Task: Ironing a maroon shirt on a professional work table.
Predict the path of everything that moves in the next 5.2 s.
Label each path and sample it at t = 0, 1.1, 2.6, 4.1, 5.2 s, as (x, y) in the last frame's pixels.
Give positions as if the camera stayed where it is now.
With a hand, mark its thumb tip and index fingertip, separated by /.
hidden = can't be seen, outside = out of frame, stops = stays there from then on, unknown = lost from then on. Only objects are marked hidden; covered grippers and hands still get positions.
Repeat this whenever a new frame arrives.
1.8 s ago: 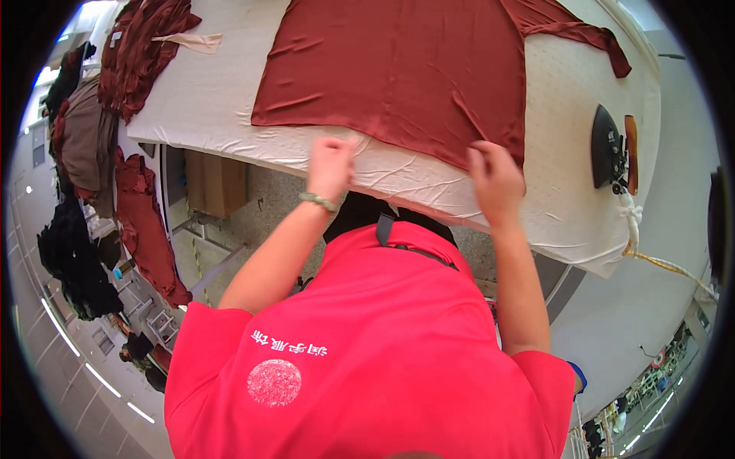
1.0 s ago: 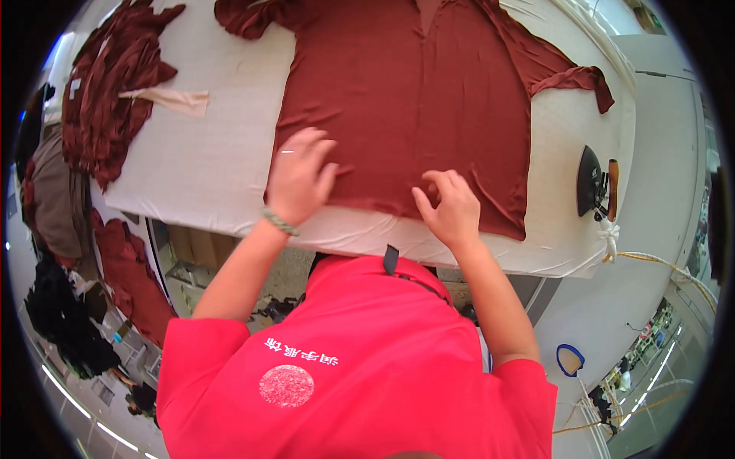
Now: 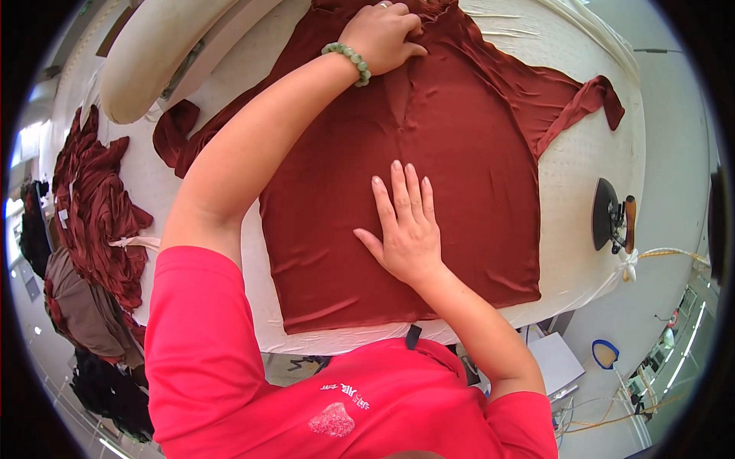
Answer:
black iron with wooden handle: (611, 217) (611, 217) (451, 150) (422, 98) (436, 214)
left hand: (421, 45)/(410, 31) (362, 38)/(415, 45) (389, 44)/(414, 42) (389, 35)/(407, 31) (276, 271)/(281, 251)
right hand: (360, 231)/(377, 178) (363, 246)/(385, 195) (465, 150)/(479, 122) (432, 90)/(447, 81) (442, 227)/(462, 209)

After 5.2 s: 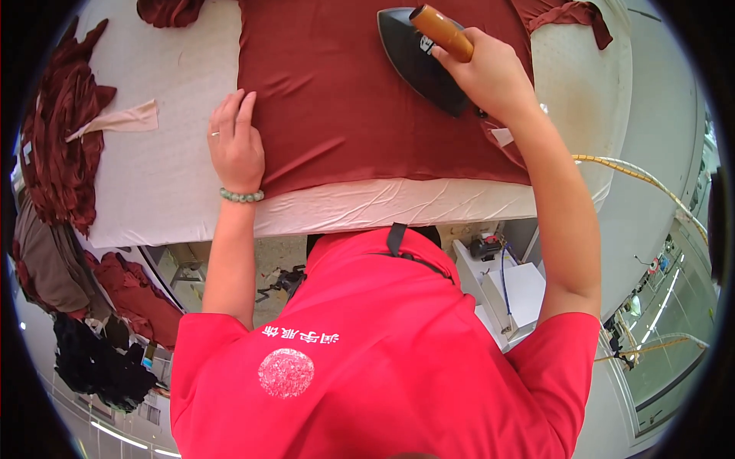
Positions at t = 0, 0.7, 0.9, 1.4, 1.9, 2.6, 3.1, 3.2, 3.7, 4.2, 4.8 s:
maroon long-sleeved shirt: (373, 69) (373, 69) (373, 69) (373, 69) (396, 56) (448, 95) (576, 272) (576, 272) (422, 102) (414, 103) (398, 81)
black iron with wooden handle: (427, 55) (433, 139) (439, 178) (565, 123) (568, 124) (568, 124) (562, 125) (559, 126) (496, 182) (473, 179) (447, 177)
left hand: (243, 121)/(253, 92) (340, 152)/(342, 129) (370, 160)/(372, 133) (404, 194)/(409, 162) (387, 183)/(402, 163) (537, 440)/(550, 440) (510, 430)/(528, 417) (476, 368)/(488, 352) (408, 154)/(400, 160) (399, 154)/(401, 164) (307, 175)/(283, 179)
right hand: (436, 59)/(455, 52) (443, 157)/(457, 141) (453, 190)/(466, 163) (576, 119)/(589, 116) (535, 150)/(534, 158) (525, 153)/(528, 155) (574, 125)/(586, 117) (571, 123)/(578, 117) (512, 187)/(521, 163) (484, 180)/(494, 165) (454, 183)/(471, 155)

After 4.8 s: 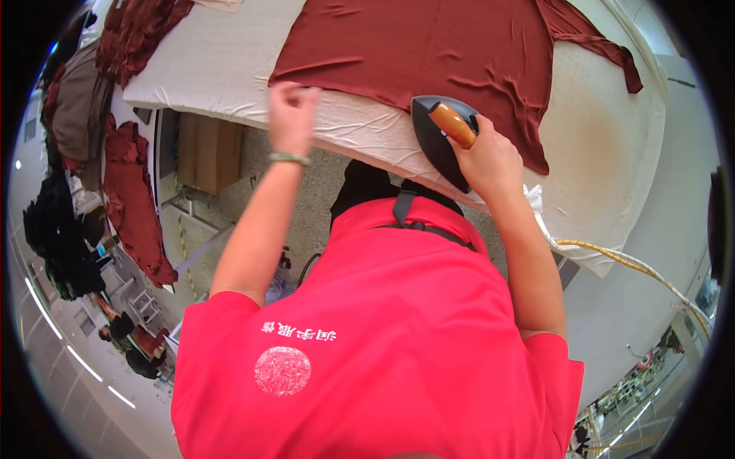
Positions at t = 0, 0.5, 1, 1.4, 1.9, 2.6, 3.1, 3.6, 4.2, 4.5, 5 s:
maroon long-sleeved shirt: (425, 29) (412, 25) (410, 36) (420, 43) (421, 54) stops
black iron with wooden handle: (449, 135) (450, 139) (338, 105) (309, 93) (415, 133) (430, 119) (421, 160) (442, 135) (430, 130) (462, 154) (491, 170)
left hand: (324, 90)/(304, 91) (285, 78)/(277, 80) (278, 78)/(271, 75) (282, 85)/(269, 75) (277, 88)/(267, 76) (330, 87)/(332, 96) (338, 90)/(338, 103) (359, 96)/(356, 107) (357, 98)/(353, 107) (357, 99)/(353, 108) (405, 145)/(417, 119)
right hand: (454, 139)/(478, 123) (451, 145)/(481, 125) (316, 116)/(364, 93) (291, 109)/(321, 92) (419, 150)/(440, 130) (431, 123)/(463, 115) (422, 179)/(450, 147) (446, 147)/(474, 126) (436, 148)/(451, 127) (473, 168)/(493, 144) (484, 180)/(515, 163)

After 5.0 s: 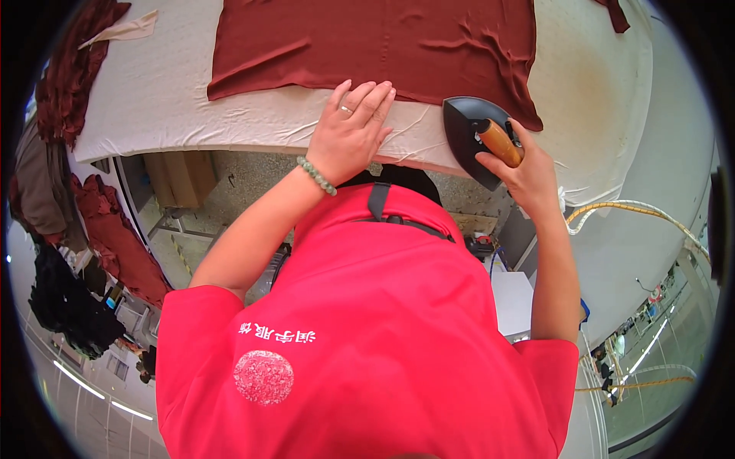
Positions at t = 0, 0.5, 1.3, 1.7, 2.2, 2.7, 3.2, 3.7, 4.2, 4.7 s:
maroon long-sleeved shirt: (377, 17) (377, 17) (377, 17) (377, 17) (377, 17) (377, 17) (377, 17) (377, 17) outside (382, 10)
black iron with wooden handle: (482, 138) (456, 122) (430, 118) (441, 120) (465, 130) (433, 104) (531, 165) (588, 95) (597, 97) (597, 97)
left hand: (382, 127)/(390, 97) (374, 98)/(380, 90) (373, 100)/(379, 93) (369, 101)/(376, 94) (362, 102)/(373, 94) (363, 105)/(374, 95) (503, 337)/(505, 327) (611, 437)/(623, 390) (708, 267)/(690, 275) (551, 12)/(564, 25)
right hand: (478, 152)/(508, 124) (452, 128)/(486, 102) (421, 123)/(461, 105) (453, 130)/(474, 117) (477, 138)/(498, 120) (441, 117)/(462, 96) (542, 177)/(556, 149) (599, 82)/(603, 87) (534, 135)/(542, 127) (523, 143)/(532, 140)

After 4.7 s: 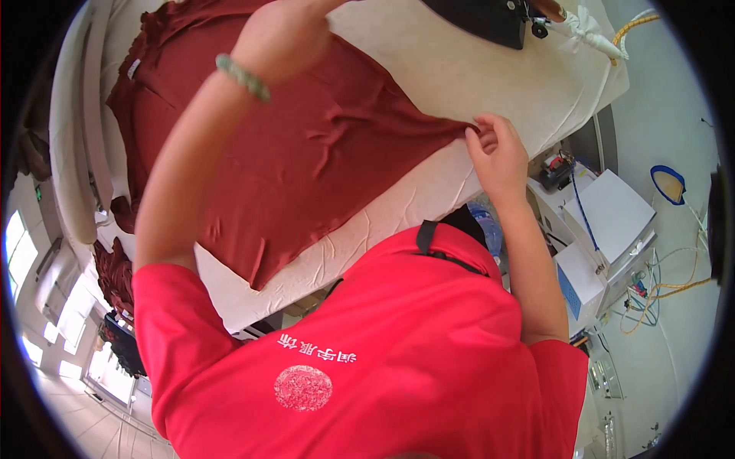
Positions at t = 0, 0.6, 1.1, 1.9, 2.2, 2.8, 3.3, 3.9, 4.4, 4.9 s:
maroon long-sleeved shirt: (281, 132) (266, 97) (278, 98) (280, 103) (274, 106) (277, 105) (276, 104) (285, 103) (267, 118) (254, 116)
bundle of dark grey and black garments: hidden hidden hidden hidden hidden hidden hidden (50, 145) (44, 143) (36, 178)
left hand: (328, 23)/(355, 8) (285, 24)/(290, 16) (287, 11)/(296, 5) (290, 10)/(294, 5) (292, 10)/(293, 6) (293, 10)/(294, 3) (290, 4)/outside (95, 64)/(80, 45) (57, 102)/(52, 89) unknown
right hand: (471, 134)/(478, 122) (478, 131)/(479, 123) (473, 116)/(478, 110) (472, 118)/(477, 112) (471, 117)/(476, 112) (472, 114)/(477, 111) (475, 112)/(479, 111) (483, 111)/(488, 114) stops

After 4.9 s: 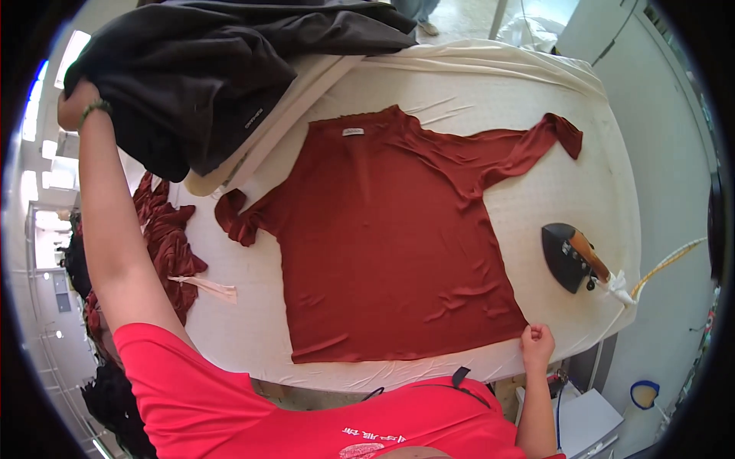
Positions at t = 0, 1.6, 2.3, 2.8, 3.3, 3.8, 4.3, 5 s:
bundle of dark grey and black garments: (195, 78) (221, 147) (238, 142) stops
left hand: (86, 71)/(80, 85) (209, 176)/(183, 150) (450, 332)/(461, 323) (457, 327)/(465, 323) (468, 325)/(475, 317) (458, 339)/(467, 335) (462, 332)/(469, 325) (459, 319)/(466, 310)

